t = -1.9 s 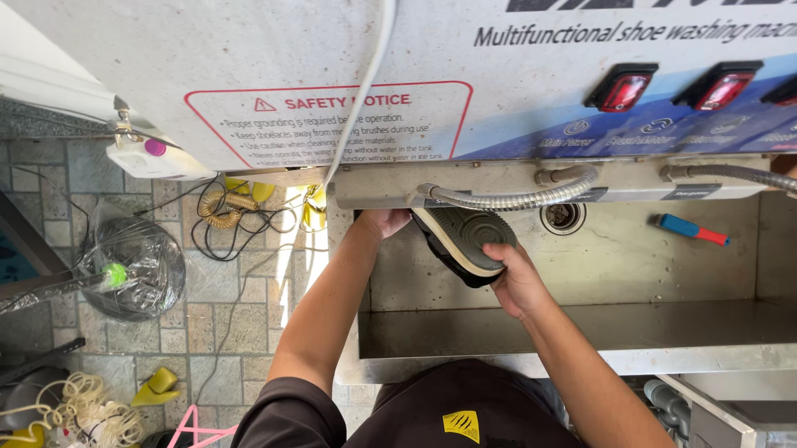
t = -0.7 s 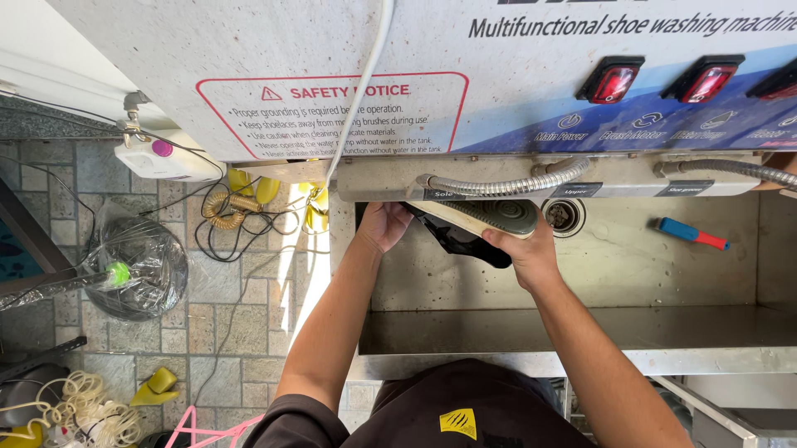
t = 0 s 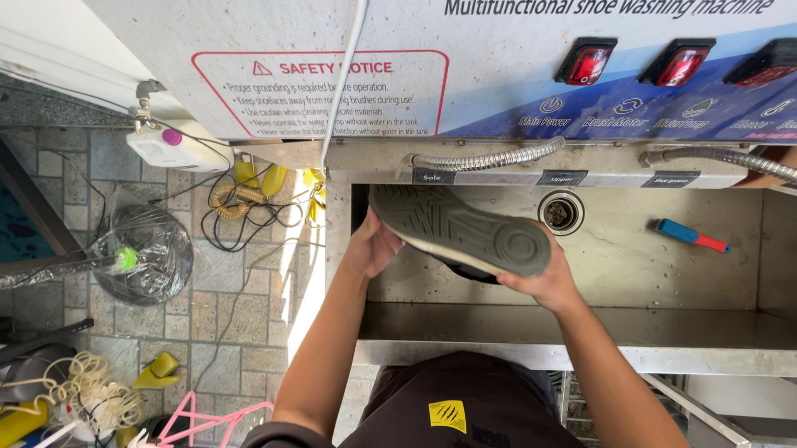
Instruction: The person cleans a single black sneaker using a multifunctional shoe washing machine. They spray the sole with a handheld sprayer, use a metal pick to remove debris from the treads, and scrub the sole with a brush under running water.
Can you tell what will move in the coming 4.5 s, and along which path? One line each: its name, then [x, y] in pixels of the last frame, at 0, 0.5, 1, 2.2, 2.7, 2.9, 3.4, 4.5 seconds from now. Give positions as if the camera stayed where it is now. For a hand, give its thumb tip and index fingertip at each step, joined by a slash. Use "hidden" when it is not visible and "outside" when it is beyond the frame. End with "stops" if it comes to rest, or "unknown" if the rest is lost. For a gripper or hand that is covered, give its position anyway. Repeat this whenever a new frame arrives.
black sneaker with gray sole: [461, 234] [480, 263] [477, 269] [308, 304] [260, 330] [254, 357] outside [345, 335]
blue and white handheld sprayer: hidden hidden hidden hidden hidden hidden [170, 70] [534, 333]
left hand: [376, 212]/[396, 192] [416, 277]/[393, 223] [417, 292]/[388, 258] [292, 302]/[269, 280] [245, 331]/[220, 305] [241, 358]/[215, 334] outside [365, 318]/[336, 289]
right hand: [498, 278]/[513, 222] [540, 306]/[540, 244] [542, 285]/[538, 218] [565, 56]/[562, 60] [508, 31]/[523, 32] [442, 10]/[455, 4] [166, 89]/[152, 52] [560, 380]/[546, 362]

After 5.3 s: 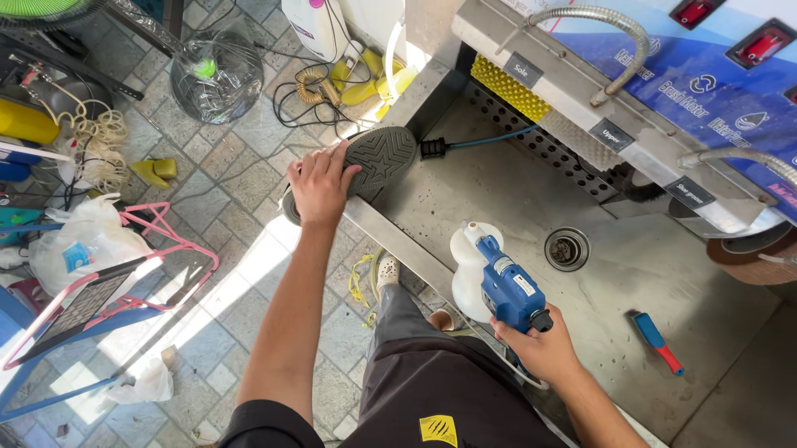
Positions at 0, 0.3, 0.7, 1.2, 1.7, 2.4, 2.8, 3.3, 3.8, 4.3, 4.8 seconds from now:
blue and white handheld sprayer: [501, 279] [493, 274] [485, 271] [477, 269] [478, 265] [479, 258] [473, 249] [474, 250] [466, 261] [461, 257] [460, 257]
right hand: [497, 325]/[496, 314] [489, 317]/[491, 304] [483, 315]/[485, 302] [474, 313]/[478, 295] [474, 308]/[480, 291] [477, 301]/[482, 282] [468, 291]/[475, 274] [469, 292]/[477, 276] [466, 302]/[472, 282] [458, 299]/[464, 279] [458, 299]/[465, 282]

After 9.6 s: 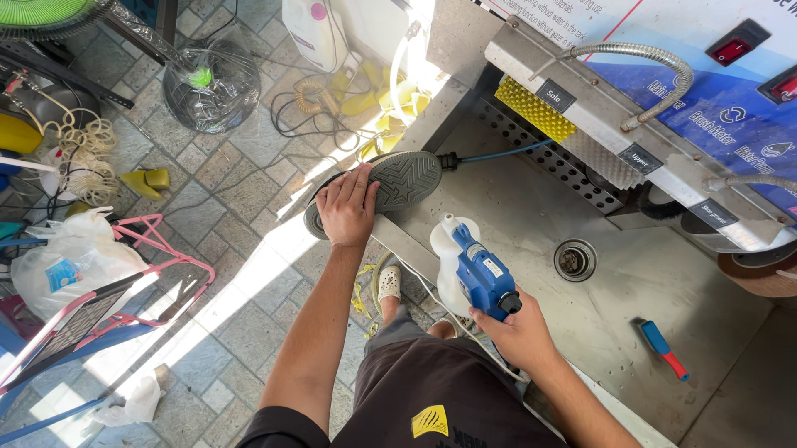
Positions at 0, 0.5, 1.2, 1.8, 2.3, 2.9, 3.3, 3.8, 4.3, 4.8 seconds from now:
black sneaker with gray sole: [376, 192] [375, 191] [376, 189] [372, 173] stops
left hand: [376, 181]/[365, 164] [376, 182]/[366, 164] [380, 202]/[362, 164] [371, 189]/[347, 158] [379, 195]/[353, 165] [375, 196]/[351, 165] [364, 198]/[353, 164] stops

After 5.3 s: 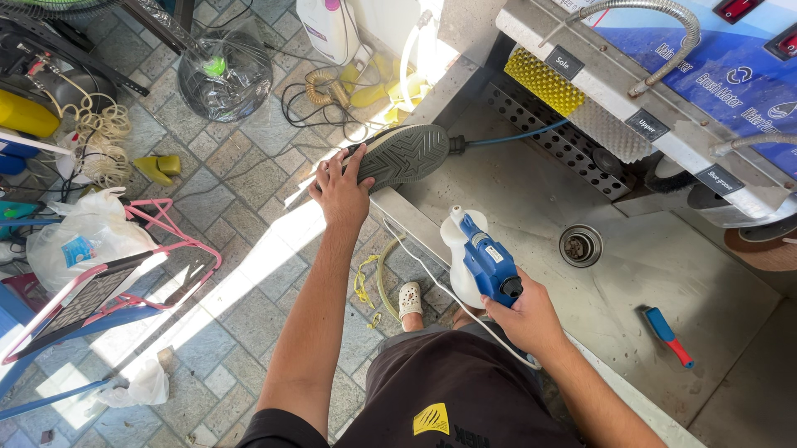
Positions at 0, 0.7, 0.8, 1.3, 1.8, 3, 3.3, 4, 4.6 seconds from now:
blue and white handheld sprayer: [482, 259] [472, 258] [472, 257] [472, 257] [470, 250] [465, 246] [471, 246] stops
right hand: [486, 300]/[490, 277] [477, 300]/[480, 271] [478, 301]/[480, 272] [476, 300]/[480, 273] [474, 293]/[477, 270] [467, 290]/[470, 270] [473, 287]/[477, 266] [477, 286]/[483, 272] [473, 286]/[478, 267]

